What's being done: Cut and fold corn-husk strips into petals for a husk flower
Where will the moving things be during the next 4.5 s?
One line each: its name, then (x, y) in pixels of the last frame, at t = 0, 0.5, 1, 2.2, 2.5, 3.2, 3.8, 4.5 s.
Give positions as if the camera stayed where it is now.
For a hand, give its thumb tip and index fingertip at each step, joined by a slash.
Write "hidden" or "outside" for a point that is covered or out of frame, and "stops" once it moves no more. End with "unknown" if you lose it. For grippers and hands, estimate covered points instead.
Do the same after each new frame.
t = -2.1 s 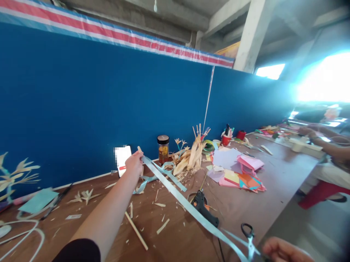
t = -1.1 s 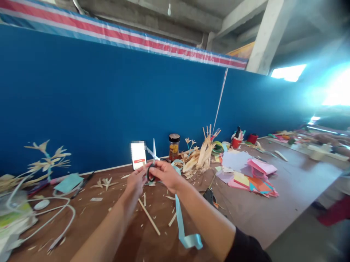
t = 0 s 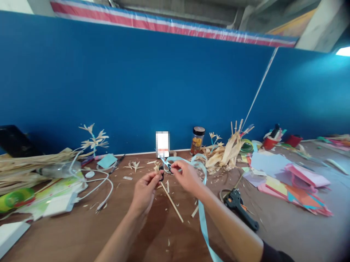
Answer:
black-handled scissors: (166, 166) (166, 180) (169, 179) (164, 195) (164, 195) (165, 194) stops
small corn-husk strip: (157, 169) (160, 176) (163, 181) (144, 178) stops
left hand: (161, 175)/(160, 172) (163, 181)/(165, 180) (164, 185)/(165, 185) (144, 179)/(144, 180) stops
right hand: (174, 168)/(173, 168) (166, 180)/(165, 175) (166, 189)/(166, 174) (167, 188)/(157, 198) (167, 189)/(158, 200) (169, 188)/(159, 201) (167, 189)/(159, 199) (167, 186)/(160, 197)

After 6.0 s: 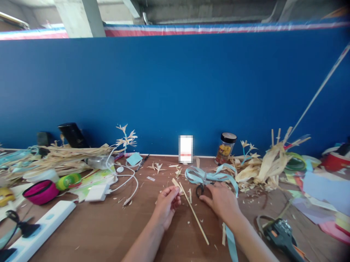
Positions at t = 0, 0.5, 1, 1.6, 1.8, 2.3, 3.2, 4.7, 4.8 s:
small corn-husk strip: (176, 184) (181, 187) (185, 190) (186, 191) (188, 195) (202, 219) (206, 223) (182, 189) (182, 189)
left hand: (180, 188)/(179, 191) (184, 191)/(184, 194) (188, 195)/(187, 198) (189, 196)/(187, 200) (188, 194)/(185, 199) (203, 223)/(199, 221) (204, 225)/(204, 225) (186, 193)/(184, 195) (186, 193)/(184, 194)
right hand: (204, 195)/(209, 189) (203, 189)/(203, 185) (190, 199)/(190, 196) (196, 191)/(195, 196) (201, 186)/(200, 192) (200, 188)/(199, 193) (195, 193)/(191, 192) (207, 192)/(206, 190) (208, 192)/(207, 189)

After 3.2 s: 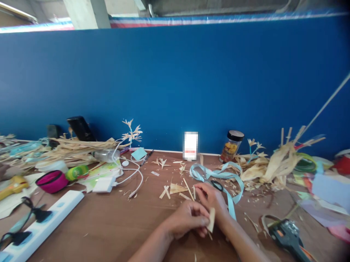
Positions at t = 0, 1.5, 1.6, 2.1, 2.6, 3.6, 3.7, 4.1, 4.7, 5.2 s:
black-handled scissors: (213, 184) (213, 184) (213, 184) (215, 178) (227, 165) (206, 191) (202, 190) (203, 189) (186, 200) (181, 199)
small corn-husk strip: (211, 219) (186, 185) (186, 185) (187, 185) (187, 184) (188, 184) (188, 184) (187, 183) (174, 177) (175, 178)
left hand: (209, 221)/(209, 220) (190, 189)/(188, 190) (190, 189)/(189, 190) (191, 189)/(190, 191) (191, 188)/(190, 190) (190, 189)/(192, 189) (190, 189)/(192, 189) (188, 187)/(189, 187) (178, 180)/(175, 179) (178, 181)/(176, 182)
right hand: (200, 189)/(195, 188) (211, 189)/(210, 187) (212, 189)/(211, 186) (221, 184)/(216, 179) (220, 173)/(219, 167) (198, 192)/(195, 187) (196, 193)/(194, 187) (196, 194)/(193, 178) (191, 205)/(187, 199) (190, 206)/(186, 198)

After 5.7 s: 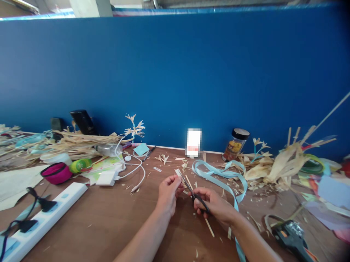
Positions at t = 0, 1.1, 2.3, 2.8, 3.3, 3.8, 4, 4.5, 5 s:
black-handled scissors: (193, 194) (203, 181) (205, 182) (202, 185) (195, 193) stops
small corn-husk strip: (179, 174) (195, 184) (196, 184) (189, 177) (181, 172) stops
left hand: (182, 177)/(180, 178) (197, 187)/(193, 186) (199, 190)/(199, 196) (192, 184)/(191, 188) (185, 178)/(184, 181) stops
right hand: (194, 202)/(190, 195) (200, 190)/(200, 179) (201, 188)/(202, 180) (199, 191)/(198, 184) (196, 197)/(192, 197) stops

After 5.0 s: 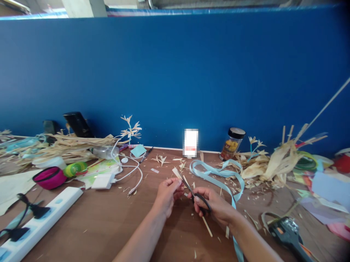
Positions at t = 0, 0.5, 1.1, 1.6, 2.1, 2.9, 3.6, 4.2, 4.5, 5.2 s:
black-handled scissors: (192, 192) (192, 192) (192, 192) (192, 192) (206, 183) (207, 187) (209, 184) (211, 181) stops
small corn-husk strip: (177, 173) (177, 173) (177, 174) (177, 174) (173, 172) (182, 176) (190, 181) (195, 196) (195, 198) (195, 191)
left hand: (183, 179)/(183, 182) (183, 180)/(182, 182) (182, 180)/(182, 182) (183, 179)/(182, 182) (178, 177)/(178, 179) (186, 182)/(186, 186) (193, 187)/(192, 193) (199, 195)/(194, 199) (200, 195)/(195, 199) (196, 190)/(194, 194)
right hand: (194, 197)/(190, 198) (194, 197)/(190, 198) (193, 197)/(189, 198) (192, 199)/(189, 198) (206, 189)/(209, 186) (209, 194)/(208, 179) (202, 185)/(200, 190) (211, 178)/(211, 184) (213, 177)/(211, 174) (198, 188)/(199, 191)

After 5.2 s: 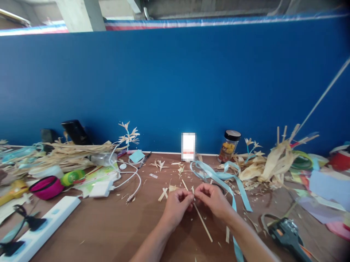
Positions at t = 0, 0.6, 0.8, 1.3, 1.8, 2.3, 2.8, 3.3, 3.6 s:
small corn-husk strip: (194, 195) (196, 195) (197, 192) (214, 215) (179, 225) (163, 193) (169, 210) (174, 211) (174, 209)
thin wooden stick: (197, 210) (197, 210) (197, 210) (197, 210) (193, 202) (187, 192) stops
left hand: (194, 194)/(193, 198) (197, 197)/(197, 206) (196, 195)/(197, 204) (209, 216)/(211, 223) (173, 228)/(175, 238) (159, 197)/(161, 198) (165, 209)/(166, 211) (174, 212)/(175, 216) (177, 213)/(178, 217)
right hand: (196, 192)/(197, 195) (199, 184)/(199, 192) (202, 179)/(197, 189) (210, 169)/(205, 173) (199, 215)/(194, 214) (194, 201)/(189, 200) (202, 196)/(199, 197) (192, 208)/(191, 209) (179, 216)/(181, 211)

